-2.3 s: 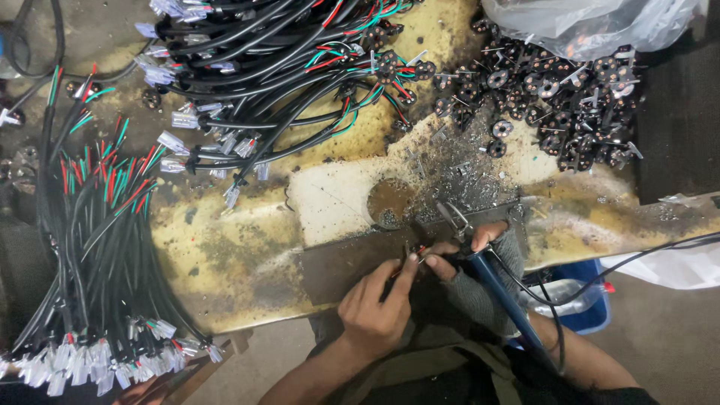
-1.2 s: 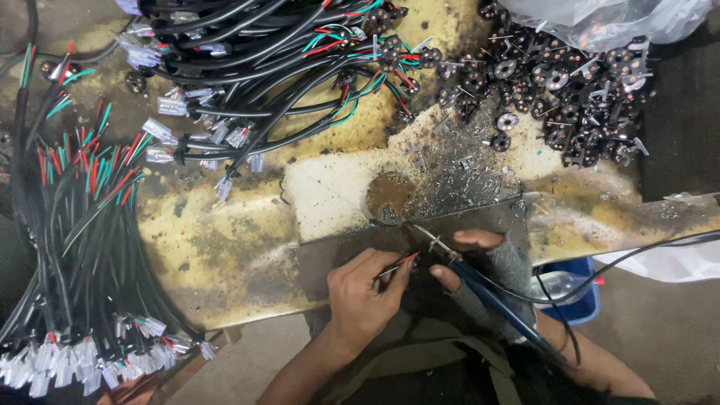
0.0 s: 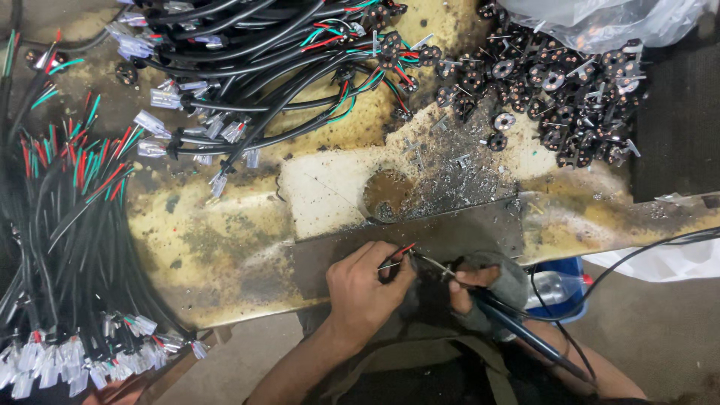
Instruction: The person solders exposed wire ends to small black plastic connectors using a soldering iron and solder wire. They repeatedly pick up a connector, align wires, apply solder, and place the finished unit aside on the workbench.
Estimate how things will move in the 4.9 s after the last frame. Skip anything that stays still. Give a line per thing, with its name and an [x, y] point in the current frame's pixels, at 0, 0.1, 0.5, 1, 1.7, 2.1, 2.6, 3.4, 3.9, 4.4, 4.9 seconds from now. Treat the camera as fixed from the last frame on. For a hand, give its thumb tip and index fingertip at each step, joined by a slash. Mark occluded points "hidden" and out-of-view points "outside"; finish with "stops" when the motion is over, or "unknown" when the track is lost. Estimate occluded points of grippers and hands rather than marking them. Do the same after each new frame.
blue-handled soldering iron: [497, 315] [494, 322] [497, 323] [498, 322] [464, 302] [466, 298] [492, 287] [484, 291] [457, 301] [472, 301] [494, 328]
black cable with colored wires and clear plug: [384, 268] [383, 267] [385, 268] [385, 268] [387, 270] [379, 276] [389, 288] [379, 240] [385, 289] [383, 259] [399, 270]
left hand: [407, 259]/[397, 257] [407, 259]/[396, 258] [410, 258]/[398, 256] [411, 260]/[399, 258] [408, 265]/[394, 256] [407, 256]/[404, 244] [417, 260]/[411, 252] [394, 227]/[382, 234] [406, 259]/[404, 265] [402, 263]/[399, 258] [410, 261]/[400, 257]
right hand: [459, 275]/[461, 282] [464, 277]/[467, 283] [459, 283]/[463, 292] [459, 280]/[460, 286] [425, 272]/[436, 268] [445, 260]/[438, 258] [424, 255]/[440, 243] [427, 267]/[452, 254] [437, 263]/[435, 256] [439, 263]/[438, 254] [445, 285]/[446, 292]

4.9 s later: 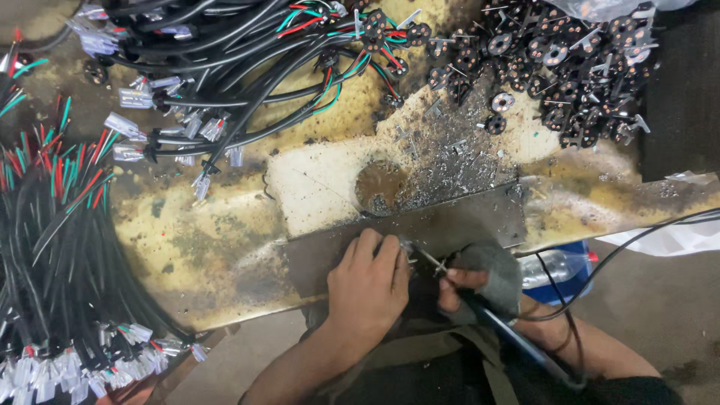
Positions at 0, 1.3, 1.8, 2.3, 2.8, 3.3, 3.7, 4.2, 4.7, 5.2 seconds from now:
blue-handled soldering iron: [493, 320] [497, 331] [510, 315] [497, 285] [532, 164] [500, 241] [480, 258] [642, 203] [532, 202] [498, 269]
small round black connector: hidden hidden hidden hidden hidden hidden hidden hidden [518, 125] [466, 201]
small round black connector: hidden hidden hidden hidden [490, 121] [459, 197] [441, 212] [492, 203] [551, 192] [622, 179]
right hand: [442, 278]/[444, 285] [453, 282]/[456, 297] [451, 273]/[457, 280] [447, 274]/[452, 248] [510, 117]/[533, 112] [460, 211]/[487, 198] [450, 223]/[468, 202] [629, 157]/[686, 154] [541, 159]/[544, 150] [480, 219]/[486, 221]

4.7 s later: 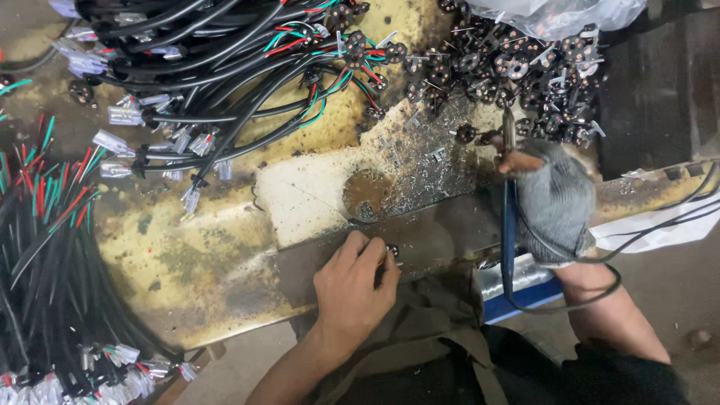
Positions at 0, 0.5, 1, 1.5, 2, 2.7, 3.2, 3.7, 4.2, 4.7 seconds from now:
blue-handled soldering iron: [509, 208] [483, 271] [467, 286] [489, 229] [455, 273] [452, 266] [456, 267] [453, 269] [465, 273] [488, 264]
black cable with colored wires and clear plug: [379, 272] [379, 272] [378, 273] [383, 268] [380, 266] [257, 84] stops
black cable with colored wires and clear plug: hidden hidden hidden hidden hidden hidden hidden outside [42, 292] [363, 299]
small round black connector: [391, 251] [390, 250] [390, 253] [393, 244] [393, 243] [359, 4] stops
small round black connector: [491, 138] [448, 209] [445, 203] [442, 198] [421, 214] [394, 235] stops
small round black connector: [525, 197] [586, 182] stops
left hand: [390, 257]/[380, 256] [391, 258]/[379, 258] [390, 257]/[379, 258] [392, 252]/[382, 251] [389, 254]/[377, 253] [110, 273]/[30, 270] [106, 271]/[101, 282] [16, 280]/[22, 275] [94, 298]/[91, 280] [374, 308]/[363, 306]
right hand: [514, 168]/[515, 159] [462, 226]/[469, 227] [448, 260]/[429, 224] [434, 208]/[463, 168] [405, 248]/[429, 233] [401, 243]/[431, 223] [402, 242]/[432, 224] [405, 246]/[426, 235] [412, 256]/[429, 242] [409, 257]/[434, 232]

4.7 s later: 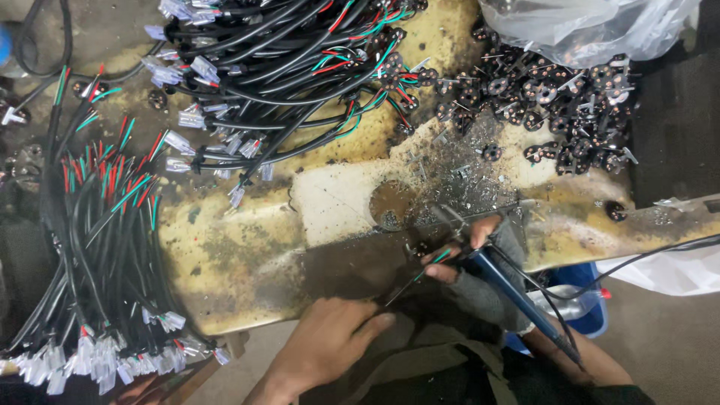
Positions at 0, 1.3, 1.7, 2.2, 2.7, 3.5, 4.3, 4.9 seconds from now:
blue-handled soldering iron: [509, 287] [494, 295] [468, 302] [514, 321] [499, 344] [514, 340] [511, 347] [488, 332]
black cable with colored wires and clear plug: [380, 308] [363, 262] [367, 254] [386, 285] [392, 276] [394, 277] [402, 275] [404, 274]
small round black connector: [419, 247] [414, 255] [412, 258] [418, 262] [421, 261] stops
left hand: [391, 318]/[380, 316] [380, 239]/[374, 236] [392, 237]/[381, 237] [415, 270]/[408, 266] [417, 266]/[409, 262] stops
right hand: [429, 273]/[456, 250] [430, 270]/[458, 252] [446, 258]/[438, 261] [465, 282]/[473, 282] [465, 292]/[469, 299] [467, 300]/[468, 306] [472, 300]/[476, 308] [451, 308]/[458, 296]

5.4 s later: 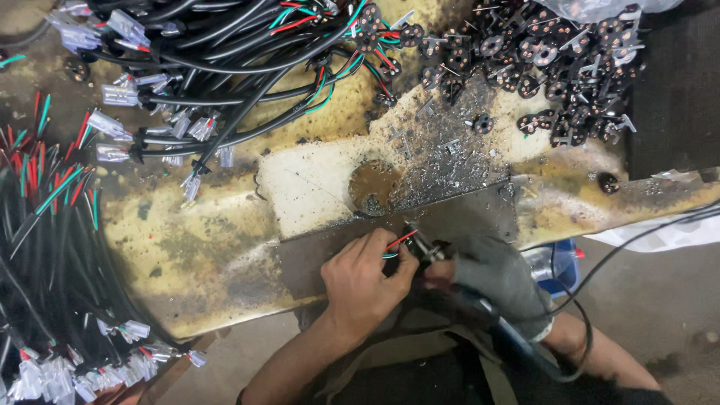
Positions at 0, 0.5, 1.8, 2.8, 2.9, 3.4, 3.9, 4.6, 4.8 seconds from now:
blue-handled soldering iron: [484, 306] [471, 273] [471, 273] [462, 286] [462, 286] [451, 291] [450, 297] [488, 313] [502, 308]
black cable with colored wires and clear plug: [386, 258] [384, 256] [360, 236] [364, 278] [363, 273] [368, 270] [367, 268] [374, 266] [375, 265]
small round black connector: [409, 243] [414, 242] [386, 219] [396, 257] [395, 245] [397, 242] [401, 245] [394, 247] [395, 247]
left hand: [405, 247]/[393, 247] [405, 252]/[392, 243] [369, 212]/[360, 221] [392, 269]/[389, 266] [387, 258]/[384, 255] [382, 250]/[377, 243] [389, 253]/[381, 253] [393, 252]/[383, 247] [394, 251]/[384, 246]
right hand: [437, 282]/[442, 270] [418, 254]/[442, 235] [411, 244]/[421, 241] [434, 266]/[426, 252] [441, 251]/[425, 250] [423, 261]/[422, 244] [419, 276]/[420, 249] [445, 281]/[455, 273] [456, 271]/[464, 278]

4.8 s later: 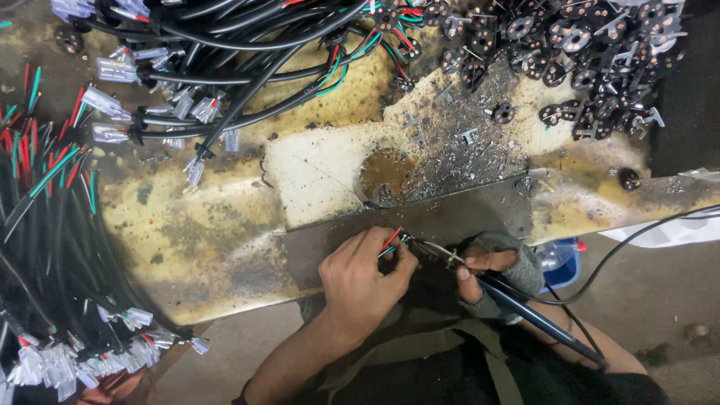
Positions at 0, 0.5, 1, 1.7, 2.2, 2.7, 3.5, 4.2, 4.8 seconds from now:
blue-handled soldering iron: [509, 301] [474, 301] [460, 305] [468, 281] [473, 279] [502, 295] [515, 305] [500, 328] [515, 314]
black cable with colored wires and clear plug: [382, 256] [381, 256] [367, 262] [381, 268] [378, 264] [385, 258] stops
small round black connector: [404, 239] [404, 238] [402, 240] [419, 234] [410, 235] stops
right hand: [462, 263]/[471, 270] [439, 287]/[436, 266] [447, 290]/[422, 275] [424, 262]/[436, 229] [427, 254]/[432, 241] [449, 256]/[460, 239] [449, 255]/[450, 264] [450, 276]/[462, 299] [451, 263]/[452, 274]

